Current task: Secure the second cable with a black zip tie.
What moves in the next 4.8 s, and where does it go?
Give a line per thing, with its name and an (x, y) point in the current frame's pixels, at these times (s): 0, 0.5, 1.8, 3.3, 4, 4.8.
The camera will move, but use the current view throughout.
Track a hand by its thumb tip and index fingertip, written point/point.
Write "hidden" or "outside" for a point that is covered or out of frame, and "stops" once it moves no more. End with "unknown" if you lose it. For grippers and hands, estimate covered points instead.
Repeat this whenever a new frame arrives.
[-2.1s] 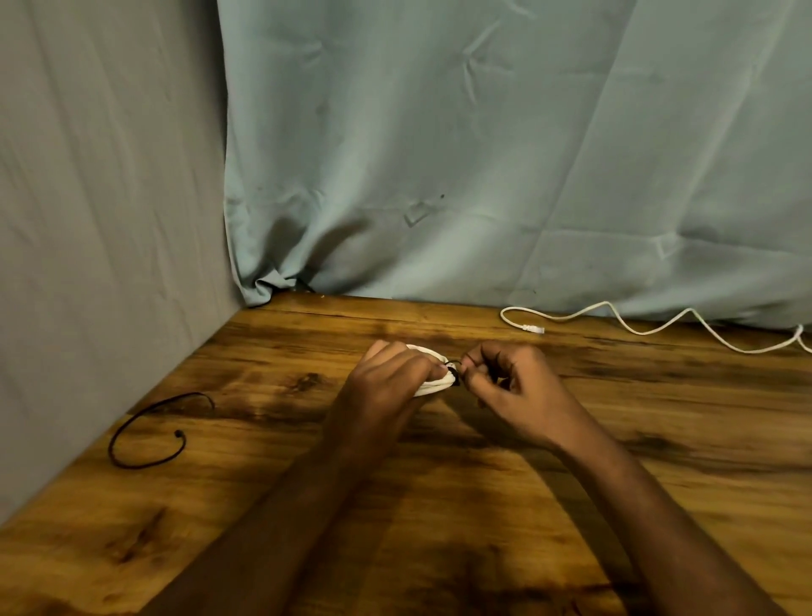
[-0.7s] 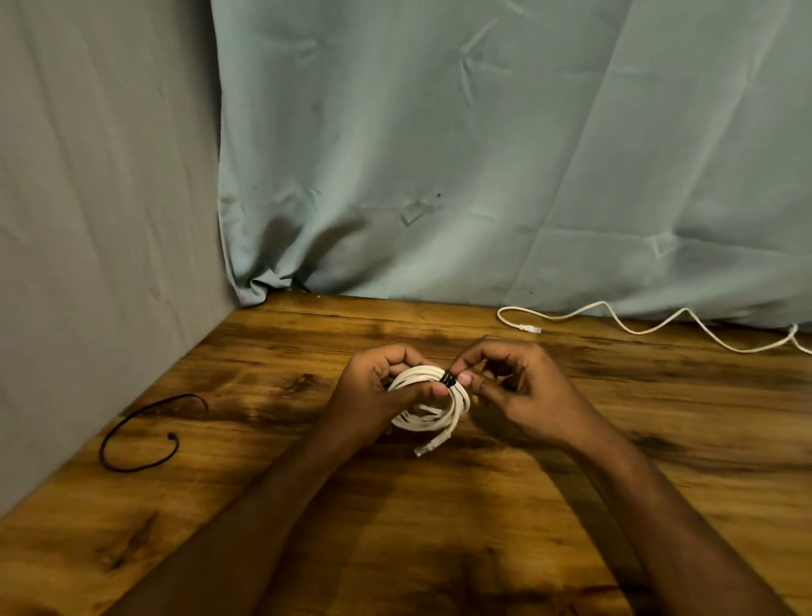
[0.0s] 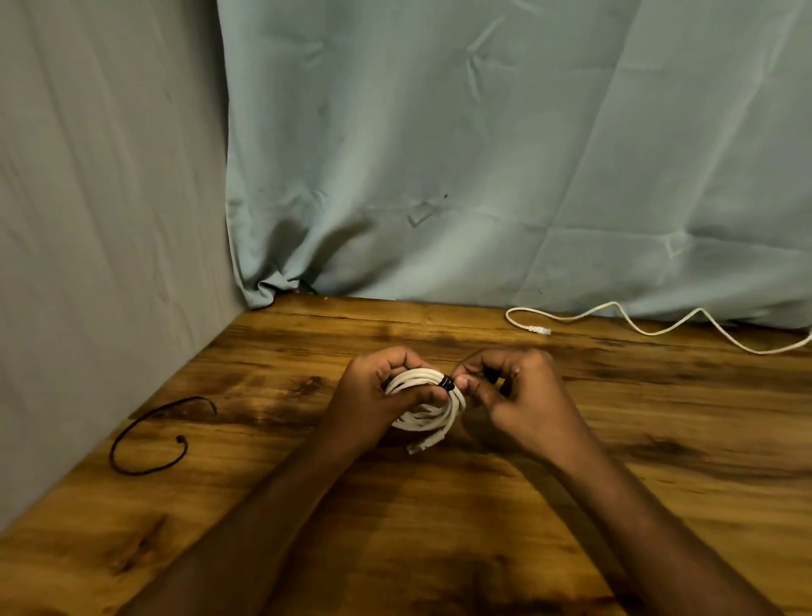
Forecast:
coiled white cable: (425, 401) (433, 409) (417, 409) (419, 371) (425, 368) (427, 405)
right hand: (461, 382)/(449, 378) (468, 392)/(461, 395) (458, 385)/(446, 384) (460, 370)/(450, 363) (458, 377)/(452, 381) (462, 390)/(450, 386)

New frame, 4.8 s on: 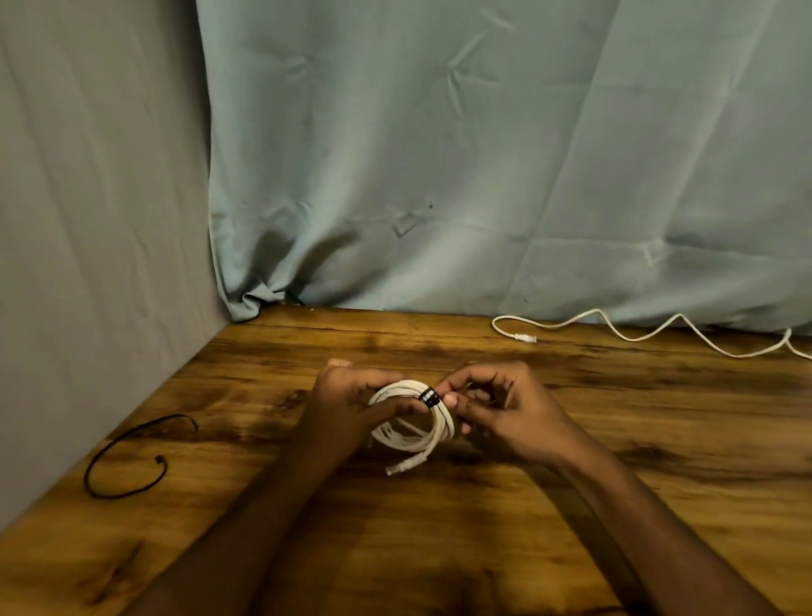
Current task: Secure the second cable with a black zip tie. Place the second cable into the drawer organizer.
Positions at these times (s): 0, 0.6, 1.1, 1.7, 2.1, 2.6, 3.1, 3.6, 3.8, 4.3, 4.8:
coiled white cable: (412, 417) (412, 438) (417, 420) (423, 393) (522, 446) hidden hidden hidden hidden hidden hidden
black zip tie: (430, 398) (427, 408) (426, 389) (434, 368) (538, 412) hidden hidden hidden hidden hidden hidden
long wavy white cable: (653, 333) (653, 333) (653, 333) (653, 333) (653, 333) (653, 333) (653, 333) (653, 333) (653, 333) (653, 333) (679, 340)
left hand: (427, 403)/(423, 388) (428, 421)/(433, 383) (426, 398)/(428, 374) (398, 393)/(390, 372) (492, 457)/(492, 426) unknown
right hand: (447, 401)/(435, 397) (441, 415)/(436, 420) (432, 388)/(416, 400) (452, 394)/(455, 387) (558, 449)/(566, 445) unknown

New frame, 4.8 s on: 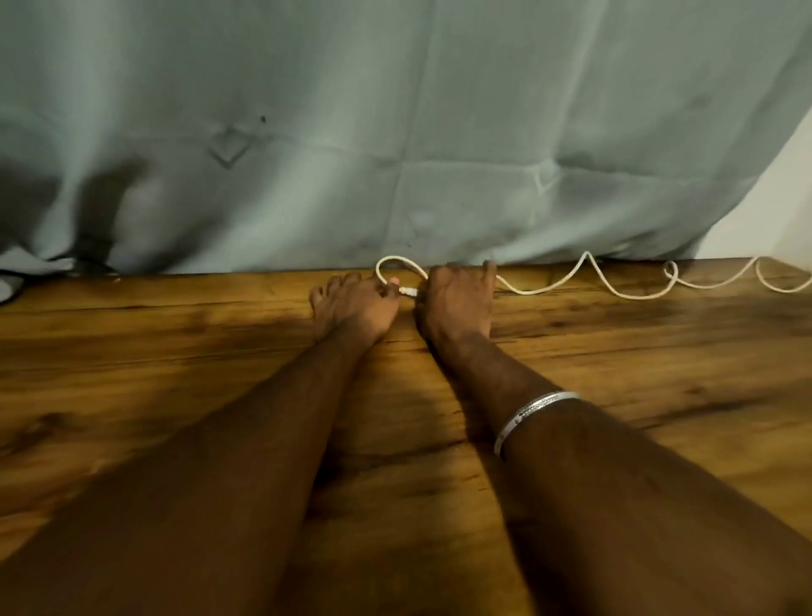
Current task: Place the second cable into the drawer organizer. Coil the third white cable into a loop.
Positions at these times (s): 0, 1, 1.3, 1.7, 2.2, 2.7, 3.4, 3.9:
long wavy white cable: (571, 273) (514, 294) (532, 283) (512, 313) (508, 335) (476, 352) (528, 346) (529, 344)
left hand: (392, 278)/(379, 288) (284, 330)/(309, 319) (305, 348)/(327, 361) (306, 341)/(330, 368) (293, 321)/(347, 328) (235, 287)/(253, 300) (321, 337)/(345, 369) (325, 337)/(337, 373)
right hand: (433, 286)/(436, 286) (283, 379)/(269, 349) (333, 336)/(324, 345) (344, 323)/(334, 315) (340, 311)/(321, 309) (309, 408)/(280, 380) (305, 364)/(320, 346) (314, 355)/(324, 340)

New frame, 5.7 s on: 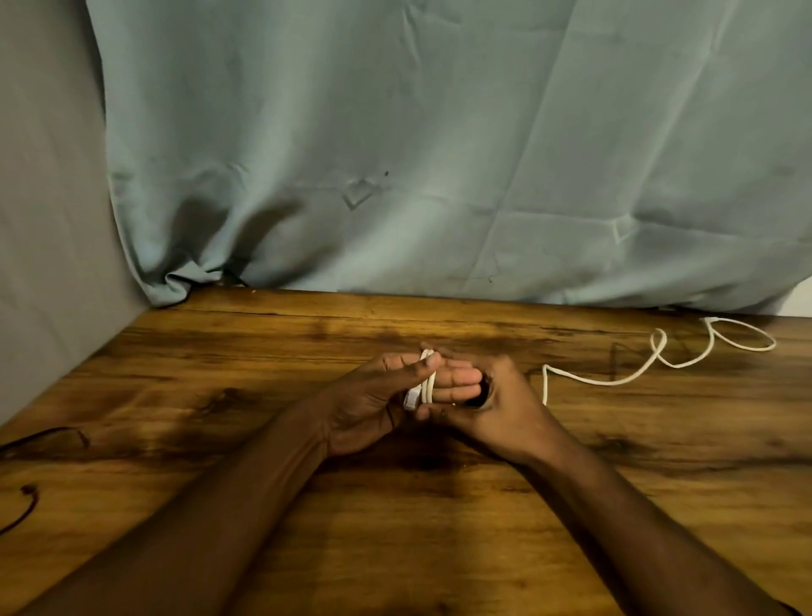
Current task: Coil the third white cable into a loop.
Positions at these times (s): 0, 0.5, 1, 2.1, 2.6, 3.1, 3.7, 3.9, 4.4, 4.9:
long wavy white cable: (548, 370) (534, 371) (518, 363) (614, 430) (616, 407) (597, 385) (538, 358) (499, 360) (580, 417) (434, 375)
right hand: (423, 411)/(421, 349) (425, 408)/(425, 366) (408, 397)/(396, 373) (421, 379)/(419, 373) (453, 362)/(455, 355) (463, 348)/(456, 355) (428, 385)/(408, 378) (434, 420)/(380, 387) (427, 379)/(420, 375) (459, 371)/(440, 351)

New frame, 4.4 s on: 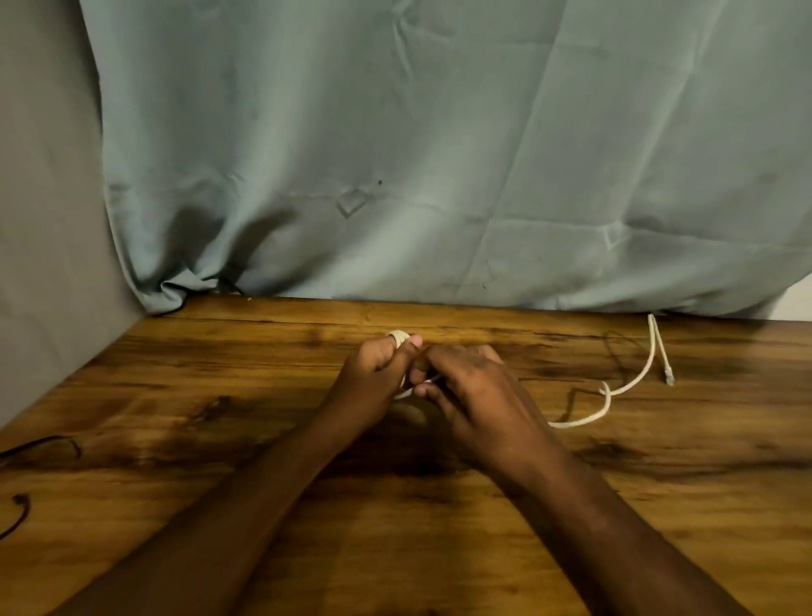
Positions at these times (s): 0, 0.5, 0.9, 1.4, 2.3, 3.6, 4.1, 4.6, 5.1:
long wavy white cable: (571, 423) (427, 382) (441, 394) (445, 388) (377, 391) (448, 410) (471, 415) (431, 365) (364, 365)
left hand: (420, 337)/(416, 379) (432, 356)/(442, 388) (452, 343)/(435, 389) (442, 339)/(431, 375) (367, 298)/(380, 333) (451, 335)/(439, 381) (482, 364)/(485, 409) (418, 332)/(421, 369) (309, 286)/(343, 299)
right hand: (419, 386)/(412, 381) (452, 378)/(432, 358) (443, 347)/(423, 366) (448, 339)/(422, 356) (385, 423)/(372, 404) (440, 345)/(421, 366) (463, 334)/(457, 365) (444, 338)/(438, 367) (413, 386)/(390, 369)

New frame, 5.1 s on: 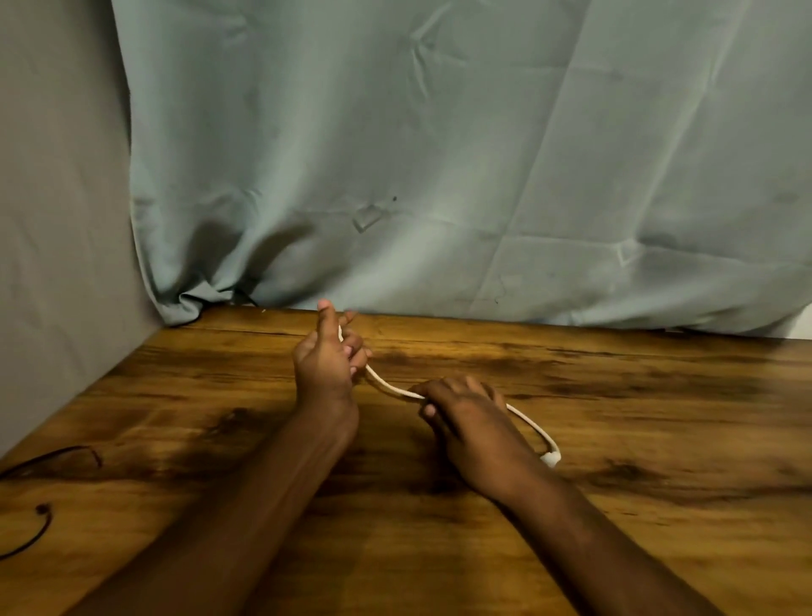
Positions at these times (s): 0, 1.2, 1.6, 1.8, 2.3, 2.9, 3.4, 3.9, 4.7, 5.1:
long wavy white cable: (378, 380) (435, 395) (466, 426) (487, 446) (494, 464) (482, 445) (477, 424) (399, 360) (413, 358) (416, 364)
left hand: (325, 301)/(358, 314) (454, 352)/(478, 386) (466, 356)/(476, 397) (492, 376)/(487, 433) (502, 385)/(489, 432) (488, 386)/(490, 435) (474, 378)/(473, 408) (381, 325)/(389, 344) (414, 341)/(426, 361) (420, 346)/(433, 373)
right hand: (427, 402)/(404, 384) (448, 373)/(448, 364) (465, 348)/(449, 394) (480, 343)/(463, 386) (484, 341)/(480, 386) (483, 342)/(478, 386) (489, 340)/(474, 381) (458, 389)/(436, 357) (417, 419)/(401, 411) (420, 409)/(415, 409)

